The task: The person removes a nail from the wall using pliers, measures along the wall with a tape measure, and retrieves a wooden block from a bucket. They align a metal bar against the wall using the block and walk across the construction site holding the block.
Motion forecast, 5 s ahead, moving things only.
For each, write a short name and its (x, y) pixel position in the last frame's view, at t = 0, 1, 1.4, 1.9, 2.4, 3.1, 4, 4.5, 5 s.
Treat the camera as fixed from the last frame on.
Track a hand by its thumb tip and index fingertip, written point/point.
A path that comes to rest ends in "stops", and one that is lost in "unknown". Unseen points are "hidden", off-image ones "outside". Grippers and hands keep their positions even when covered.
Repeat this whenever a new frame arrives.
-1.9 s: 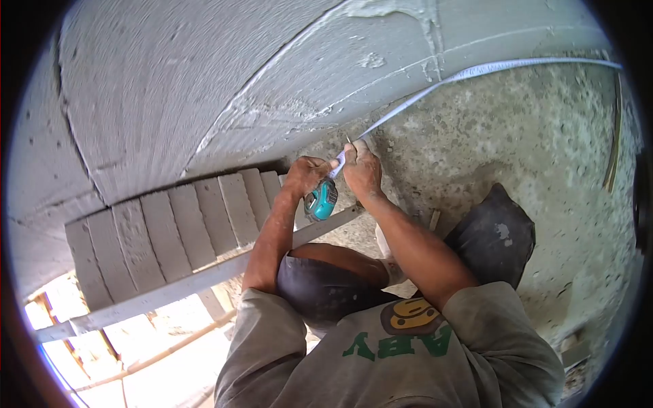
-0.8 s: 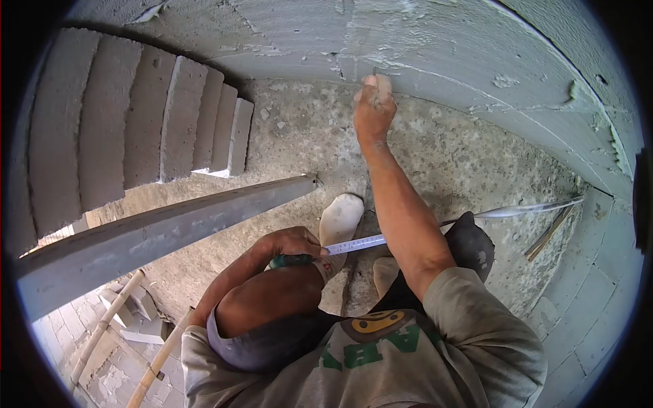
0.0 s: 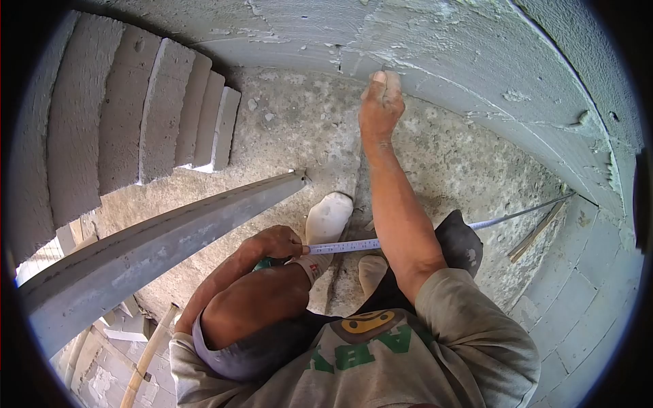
teal tape measure: (265, 263) (269, 262) (267, 262) (268, 261) (268, 259) (267, 255) (271, 252) stops
left hand: (308, 252)/(295, 257) (303, 254)/(292, 256) (303, 252)/(291, 256) (304, 250)/(294, 254) (305, 246)/(295, 251) (305, 240)/(295, 246) (306, 237)/(295, 243) stops
right hand: (380, 75)/(373, 80) (368, 89)/(366, 91) (362, 88)/(357, 94) (364, 87)/(358, 90) (364, 85)/(358, 88) (365, 82)/(359, 86) (374, 74)/(366, 80) (367, 87)/(361, 91) (366, 84)/(361, 87)

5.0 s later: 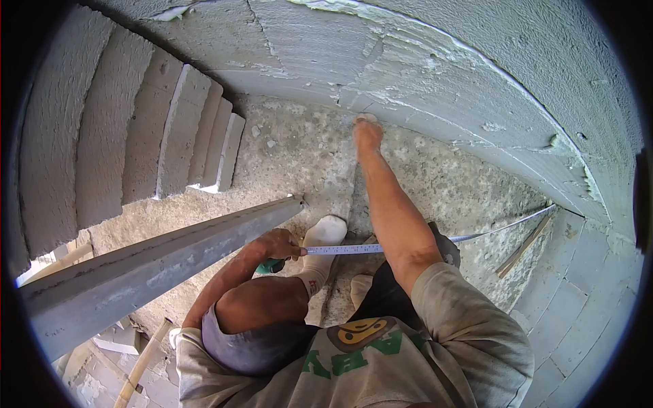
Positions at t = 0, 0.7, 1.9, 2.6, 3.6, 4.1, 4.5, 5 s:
teal tape measure: (270, 266) (270, 266) outside hidden hidden hidden hidden hidden
left hand: (306, 253)/(295, 258) (304, 252)/(293, 257) outside unknown
right hand: (360, 116)/(356, 119) (364, 108)/(358, 111) (458, 399)/(440, 403) unknown

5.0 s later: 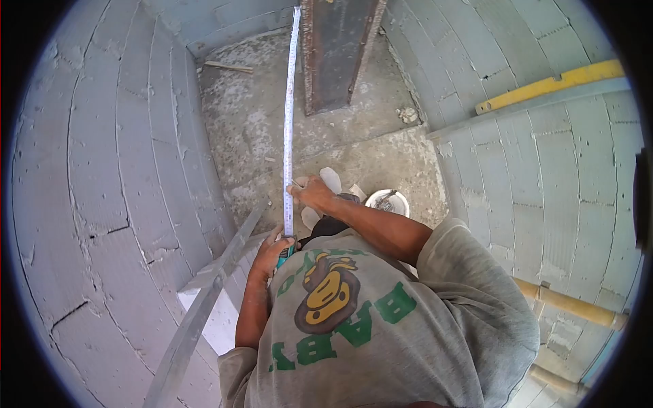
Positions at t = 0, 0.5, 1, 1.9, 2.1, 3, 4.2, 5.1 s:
teal tape measure: (285, 254) (282, 250) (293, 226) (285, 202) (284, 201) (298, 224) (379, 229) (377, 212)
left hand: (289, 240)/(285, 226) (295, 238)/(287, 221) (282, 211)/(296, 202) (283, 209)/(275, 182) (282, 209)/(272, 182) (309, 231)/(286, 202) (362, 254)/(357, 256) (351, 234)/(349, 237)
right hand: (288, 192)/(292, 196) (307, 180)/(307, 182) (285, 180)/(291, 179) (280, 174)/(286, 172) (278, 173)/(284, 172) (289, 216)/(293, 218) (384, 221)/(388, 213) (357, 192)/(358, 191)

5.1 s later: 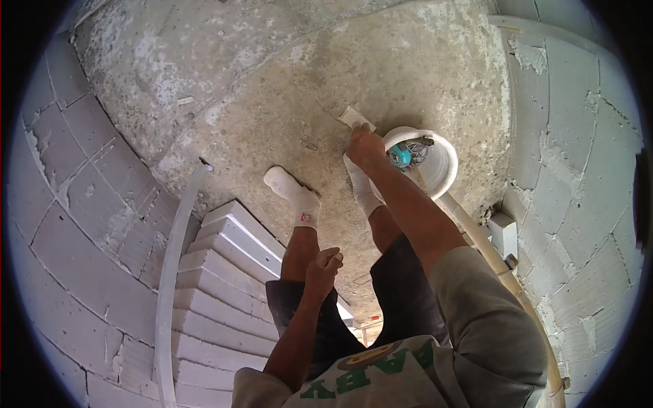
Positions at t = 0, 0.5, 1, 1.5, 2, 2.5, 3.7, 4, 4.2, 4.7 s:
teal tape measure: (400, 155) (400, 155) (400, 155) (400, 155) (400, 155) (400, 155) (410, 151) (401, 152) (400, 150) (442, 194)
small wooden block: (355, 118) (317, 158) (350, 178) (351, 117) (333, 130) (319, 131) (307, 130) (313, 140) (322, 146) (339, 133)
wooden-handled hammer: (414, 170) (414, 170) (429, 160) (410, 148) (463, 203) hidden hidden hidden hidden hidden
left hand: (340, 256)/(338, 251) (316, 174)/(314, 171) (355, 171)/(354, 175) (358, 127)/(354, 122) (336, 139)/(329, 141) (326, 141)/(321, 137) (312, 128)/(323, 132) (318, 135)/(331, 133) (333, 140)/(339, 138) (340, 142)/(338, 131)
right hand: (354, 137)/(356, 130) (323, 172)/(330, 151) (421, 161)/(431, 153) (398, 156)/(406, 142) (458, 199)/(452, 194) (439, 197)/(441, 195) (402, 168)/(424, 149) (405, 164)/(418, 150) (396, 167)/(416, 148) (433, 212)/(448, 192)

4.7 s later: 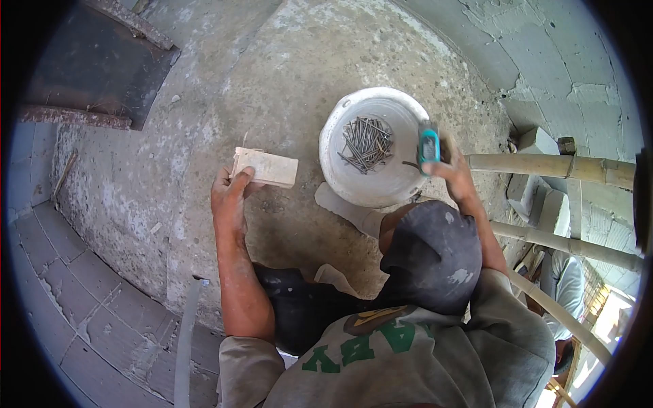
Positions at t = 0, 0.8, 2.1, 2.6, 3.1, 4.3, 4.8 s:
right hand: (426, 167)/(428, 136) (413, 186)/(416, 180) (367, 147)/(368, 144) (354, 133)/(357, 126) (375, 124)/(376, 126) (363, 142)/(361, 133) (371, 129)/(371, 125)

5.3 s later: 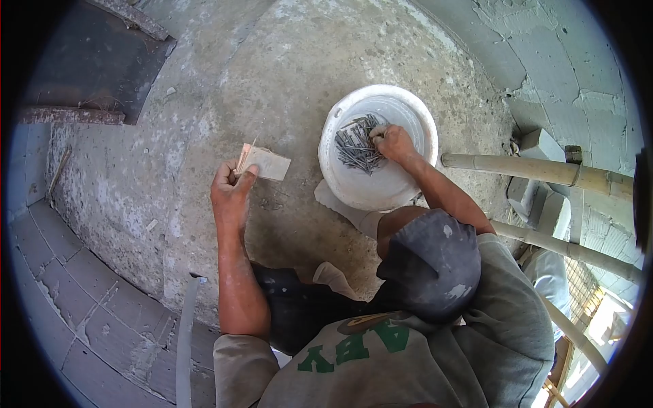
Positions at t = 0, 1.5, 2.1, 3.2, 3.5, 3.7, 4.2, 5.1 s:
small wooden block: (264, 163) (252, 168) (243, 198) (172, 336) (153, 318) (161, 340) (178, 330) (174, 306)
white bucket of nails: (379, 147) (375, 148) (375, 124) (99, 209) (93, 217) (71, 256) stops
left hand: (252, 167)/(247, 163) (241, 173)/(236, 170) (229, 212)/(229, 203) (175, 344)/(178, 340) (156, 323)/(157, 321) (166, 346)/(168, 344) outside unknown
right hand: (376, 139)/(371, 137) (404, 119)/(401, 120) (417, 146)/(412, 148) (121, 182)/(132, 177) (109, 190)/(119, 176) (114, 325)/(114, 314) (183, 336)/(182, 328) (184, 303)/(177, 298)

